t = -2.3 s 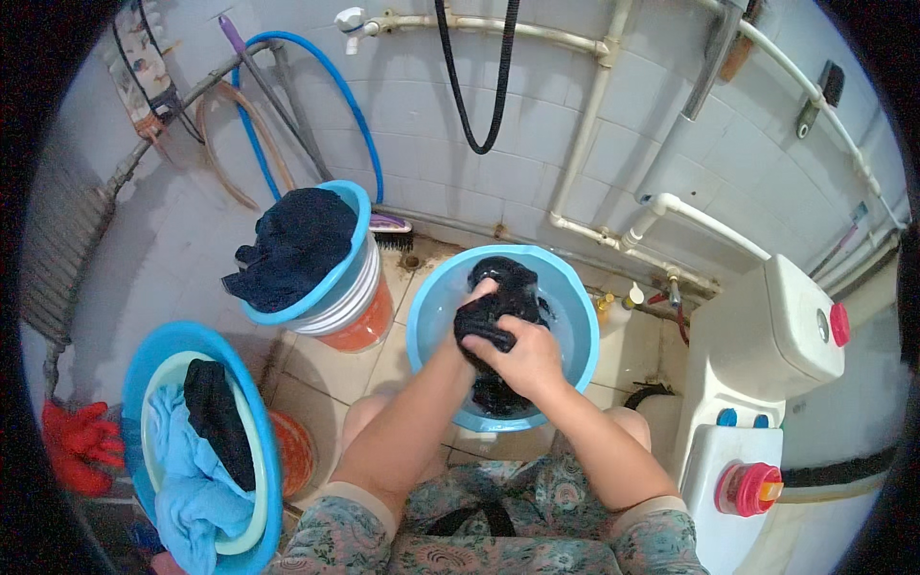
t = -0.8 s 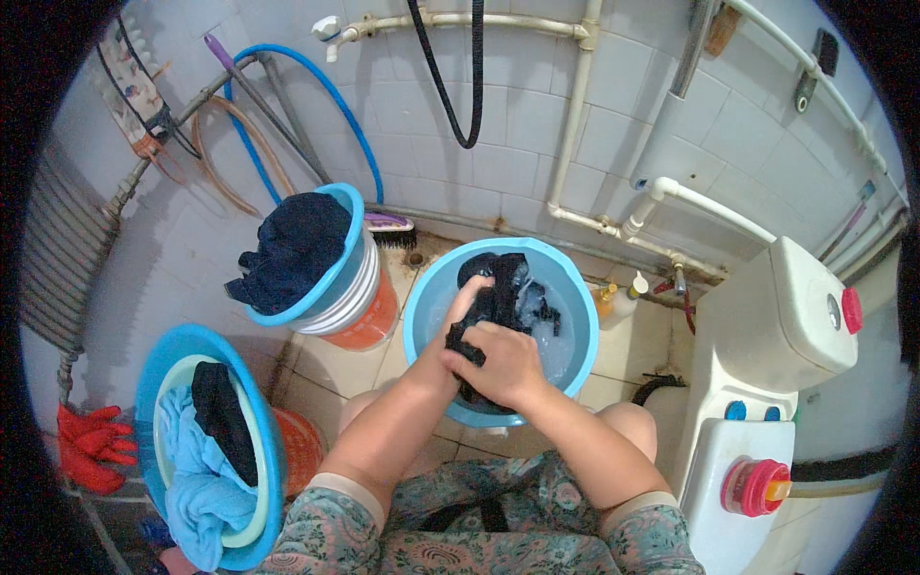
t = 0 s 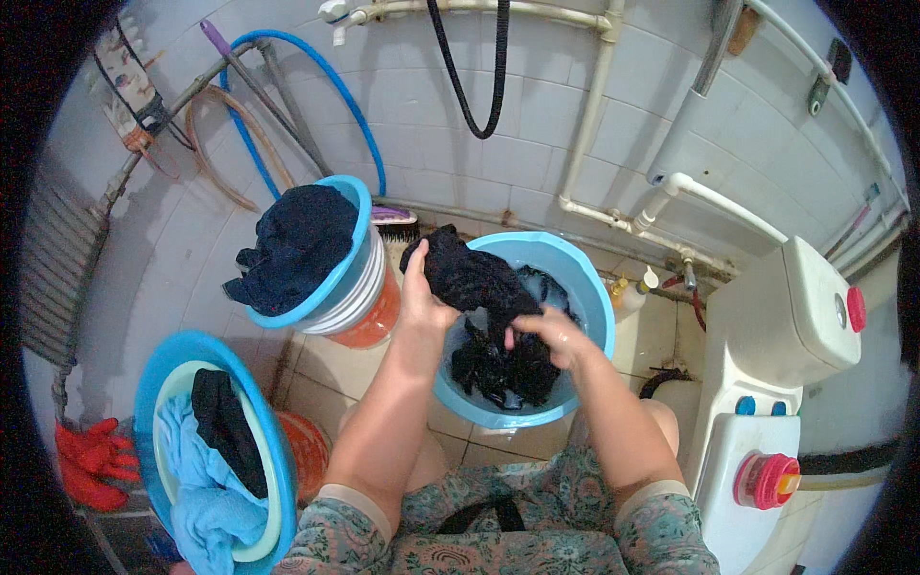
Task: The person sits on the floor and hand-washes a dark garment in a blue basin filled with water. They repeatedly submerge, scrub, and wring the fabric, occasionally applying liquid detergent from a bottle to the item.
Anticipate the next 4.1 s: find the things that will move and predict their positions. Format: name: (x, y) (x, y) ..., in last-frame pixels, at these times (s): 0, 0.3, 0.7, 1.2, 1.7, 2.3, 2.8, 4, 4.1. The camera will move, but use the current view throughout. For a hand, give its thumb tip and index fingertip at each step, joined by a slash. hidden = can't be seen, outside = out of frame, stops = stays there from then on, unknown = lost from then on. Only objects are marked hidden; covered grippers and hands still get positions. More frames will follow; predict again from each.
black garment: (492, 309) (510, 320) (506, 326) (525, 341) (515, 344) (481, 293) (507, 324) (520, 337) (540, 339)
left hand: (429, 239)/(454, 239) (470, 254)/(508, 260) (491, 280)/(509, 282) (516, 290)/(518, 289) (515, 305)/(510, 286) (388, 235)/(418, 218) (474, 286)/(458, 270) (503, 301)/(524, 294) (514, 294)/(535, 295)
right hand: (516, 322)/(506, 317) (538, 298)/(541, 254) (479, 342)/(497, 328) (528, 269)/(537, 281) (515, 291)/(532, 263) (535, 300)/(537, 285) (556, 310)/(568, 270) (527, 304)/(540, 288) (556, 286)/(555, 278)

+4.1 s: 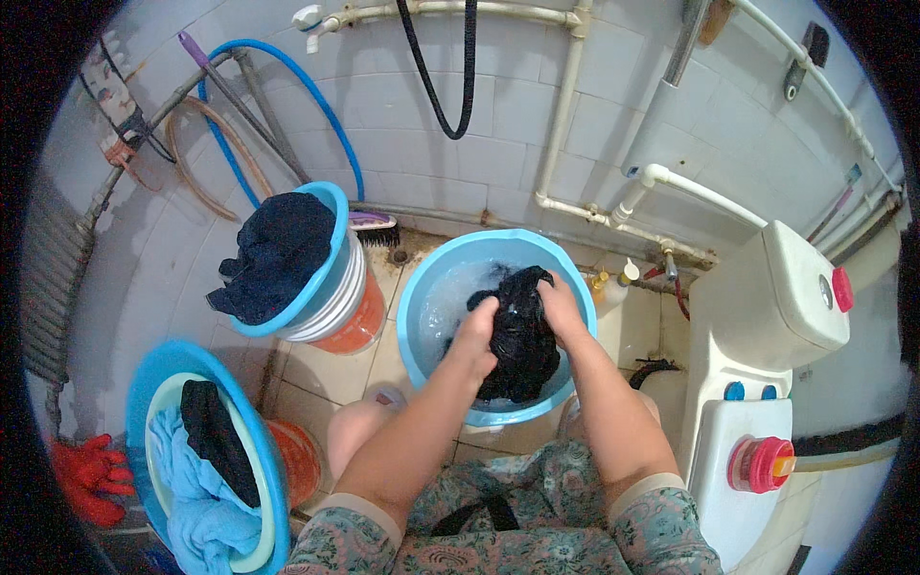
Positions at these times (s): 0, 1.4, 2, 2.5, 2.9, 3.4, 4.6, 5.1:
black garment: (519, 335) (473, 322) (488, 313) (501, 331) (498, 329) (501, 326) (482, 334) (485, 329)
left hand: (490, 292)/(511, 292) (427, 248)/(439, 241) (440, 260)/(456, 239) (491, 275)/(517, 269) (472, 275)/(494, 276) (480, 325)/(478, 266) (450, 333)/(462, 303) (452, 276)/(498, 289)
right hand: (532, 282)/(531, 275) (477, 358)/(479, 320) (537, 279)/(516, 286) (470, 334)/(477, 293) (484, 297)/(488, 293) (518, 267)/(519, 266) (517, 362)/(516, 315) (489, 351)/(475, 328)

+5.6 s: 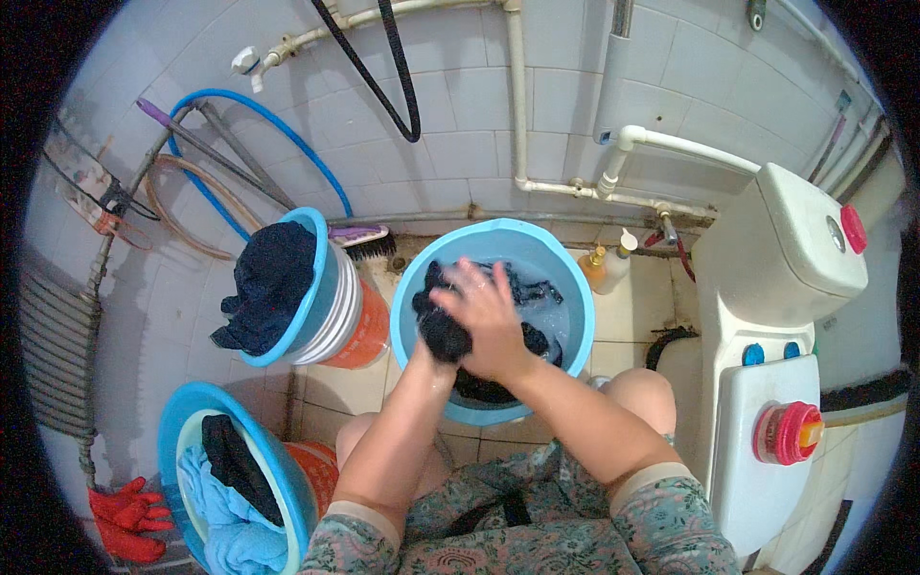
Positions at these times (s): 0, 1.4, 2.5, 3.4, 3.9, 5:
black garment: (460, 331) (469, 307) (460, 301) (492, 323) (477, 302) (481, 338)
left hand: (442, 293)/(465, 271) (420, 289)/(448, 275) (372, 246)/(405, 238) (487, 283)/(481, 259) (429, 264)/(458, 251) (478, 290)/(506, 284)
right hand: (455, 324)/(440, 290) (434, 349)/(419, 325) (512, 294)/(505, 280) (517, 276)/(505, 251) (526, 247)/(488, 260) (461, 275)/(470, 273)

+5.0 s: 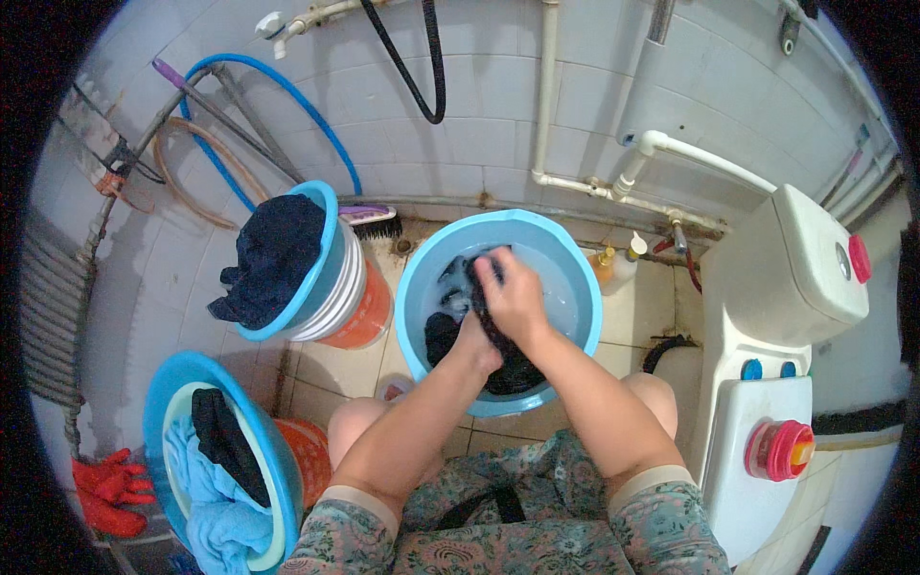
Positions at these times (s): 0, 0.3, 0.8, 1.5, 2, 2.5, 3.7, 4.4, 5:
black garment: (489, 328) (514, 306) (503, 298) (500, 320) (487, 330) (509, 317) (501, 325) (502, 331) (474, 317)
left hand: (490, 279)/(517, 275) (502, 290)/(489, 259) (474, 263)/(478, 242) (472, 307)/(481, 275) (461, 259)/(487, 266) (487, 274)/(501, 271) (465, 260)/(490, 266) (466, 326)/(468, 305) (455, 256)/(481, 265)
right hand: (476, 262)/(484, 261) (583, 226)/(557, 227) (575, 210)/(573, 222) (510, 310)/(531, 266) (462, 309)/(475, 303) (515, 243)/(533, 257) (493, 270)/(502, 287) (517, 313)/(526, 291) (464, 309)/(476, 307)

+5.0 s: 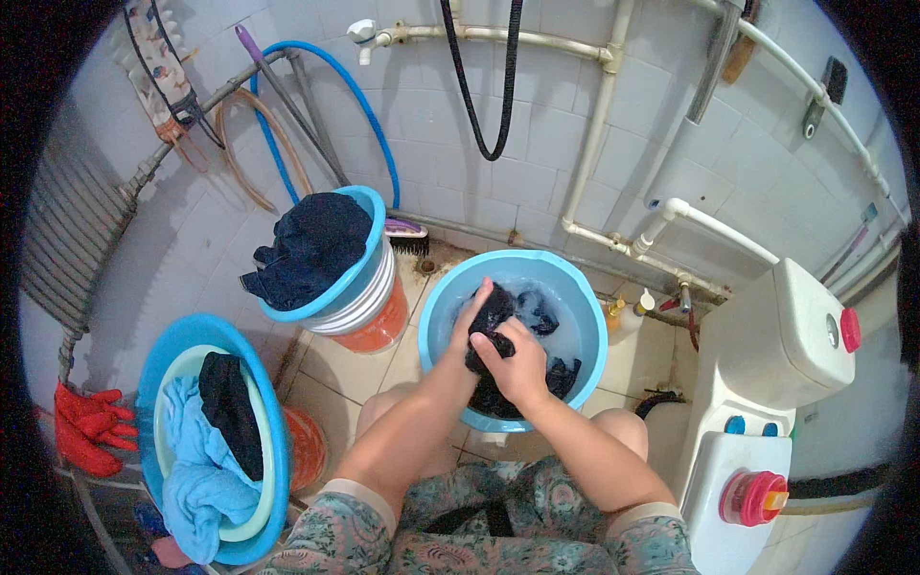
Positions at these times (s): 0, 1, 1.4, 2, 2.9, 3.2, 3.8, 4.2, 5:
black garment: (496, 339) (514, 370) (499, 339) (530, 355) (513, 347) (502, 345) (511, 361) (499, 352) (518, 315)
left hand: (487, 283)/(509, 295) (488, 340)/(483, 330) (490, 278)/(513, 289) (515, 307)/(519, 316) (496, 285)/(515, 295) (491, 307)/(509, 306) (477, 348)/(476, 334) (493, 286)/(504, 296) (473, 259)/(472, 259)
right hand: (491, 330)/(499, 330) (537, 344)/(547, 329) (480, 337)/(488, 331) (561, 301)/(569, 303) (468, 338)/(481, 335) (499, 307)/(508, 319) (533, 344)/(547, 332) (497, 312)/(500, 318) (611, 273)/(601, 265)

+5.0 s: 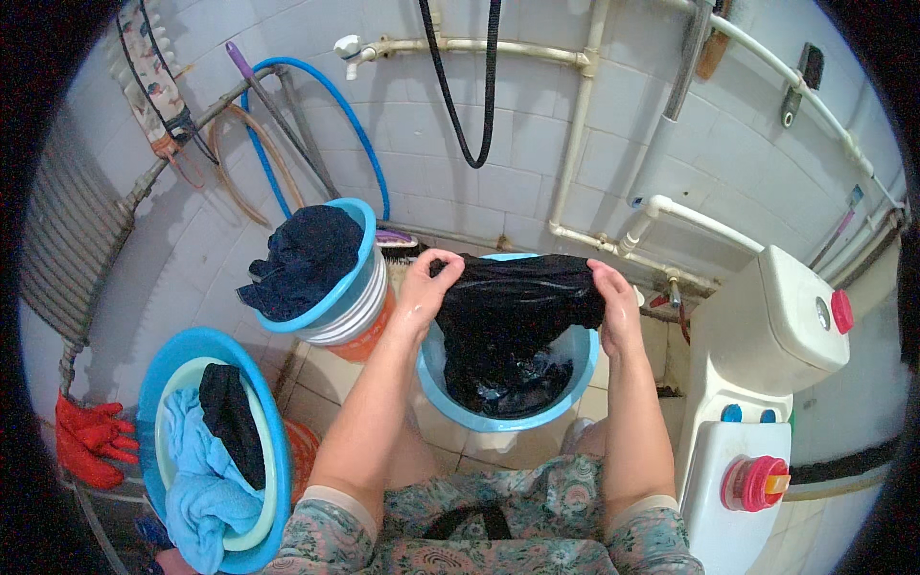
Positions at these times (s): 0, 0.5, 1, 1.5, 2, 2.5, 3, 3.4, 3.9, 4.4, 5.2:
black garment: (507, 316) (515, 349) (515, 346) (509, 339) (517, 343) (504, 343) (503, 350) (522, 350) (522, 353) (507, 351) (490, 349)
left hand: (462, 263)/(460, 264) (469, 339)/(471, 327) (510, 318)/(510, 310) (479, 283)/(485, 285) (460, 318)/(459, 307) (451, 291)/(448, 283) (476, 294)/(485, 291) (519, 303)/(531, 297) (482, 306)/(499, 287) (491, 301)/(503, 294) (504, 311)/(519, 304)
right hand: (596, 271)/(587, 265) (577, 314)/(572, 292) (568, 326)/(559, 299) (550, 331)/(554, 312) (586, 312)/(600, 303) (552, 304)/(566, 293) (515, 318)/(515, 303) (531, 289)/(543, 261) (509, 306)/(519, 281) (496, 309)/(505, 280) (526, 295)/(520, 282)

